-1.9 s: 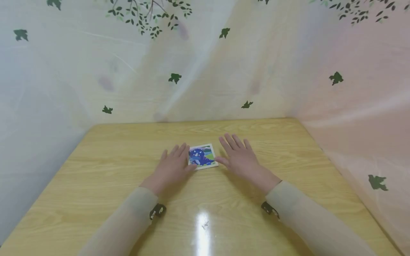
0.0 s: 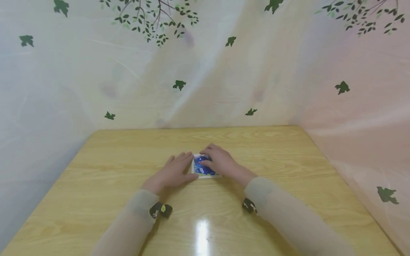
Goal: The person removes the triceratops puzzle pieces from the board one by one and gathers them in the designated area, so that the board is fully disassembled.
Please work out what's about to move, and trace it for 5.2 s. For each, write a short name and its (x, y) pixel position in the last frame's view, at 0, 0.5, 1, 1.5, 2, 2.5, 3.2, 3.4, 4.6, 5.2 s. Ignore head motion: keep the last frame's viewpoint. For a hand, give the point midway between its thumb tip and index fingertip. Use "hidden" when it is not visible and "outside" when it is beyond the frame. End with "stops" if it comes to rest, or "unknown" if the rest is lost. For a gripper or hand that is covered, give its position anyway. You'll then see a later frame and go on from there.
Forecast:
blue corner puzzle piece: (199, 159) (199, 159) (198, 160) (198, 160) (198, 158) (200, 155) (223, 149) (230, 152) (233, 154) (233, 155)
right hand: (201, 158) (201, 161) (200, 159) (200, 158) (199, 157) (201, 151) (224, 146) (230, 148) (234, 151) (234, 150)

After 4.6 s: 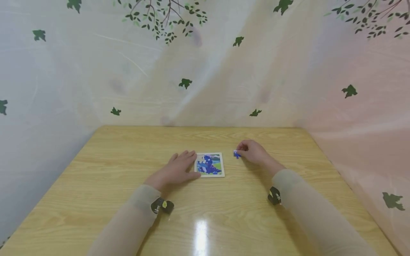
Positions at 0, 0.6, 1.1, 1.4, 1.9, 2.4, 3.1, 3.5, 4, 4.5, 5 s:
blue and white edge puzzle piece: (208, 158) (208, 158) (208, 158) (208, 158) (208, 158) (208, 158) (207, 158) (207, 157) (208, 156) (213, 147) (230, 145)
right hand: (238, 151) (237, 150) (227, 144) (215, 147) (206, 154) (205, 156) (205, 158) (205, 157) (205, 153) (214, 145) (232, 143)

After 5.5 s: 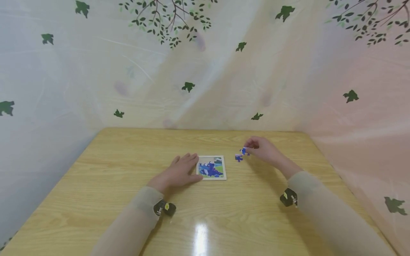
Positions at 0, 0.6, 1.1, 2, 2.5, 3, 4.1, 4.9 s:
right hand: (245, 149) (250, 154) (249, 155) (248, 155) (248, 154) (239, 149) (217, 158) (216, 162)

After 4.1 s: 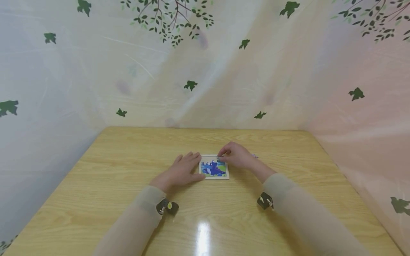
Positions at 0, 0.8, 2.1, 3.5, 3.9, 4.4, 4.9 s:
teal and gray corner puzzle piece: (220, 160) (220, 160) (221, 156) (263, 151) (265, 157) stops
right hand: (219, 158) (218, 161) (221, 155) (262, 150) (263, 154) stops

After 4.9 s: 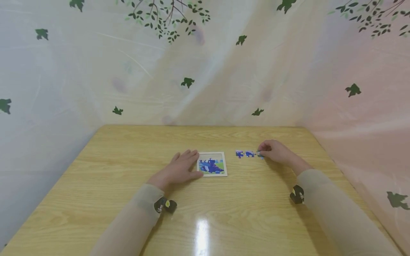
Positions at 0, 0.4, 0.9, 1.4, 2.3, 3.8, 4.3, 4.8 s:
light blue patterned puzzle piece: (204, 163) (204, 163) (204, 163) (204, 163) (204, 163) (203, 162) (204, 161) (210, 151)
right hand: (260, 153) (260, 152) (261, 142) (232, 143) (203, 159) (206, 162) (208, 160) (215, 151)

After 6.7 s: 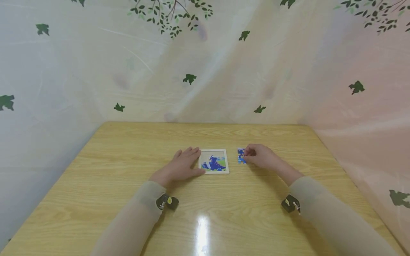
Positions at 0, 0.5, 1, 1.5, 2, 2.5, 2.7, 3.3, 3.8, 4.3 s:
right hand: (245, 158) (245, 158) (244, 158) (243, 156) (234, 149) (217, 153) (214, 155) (213, 158) stops

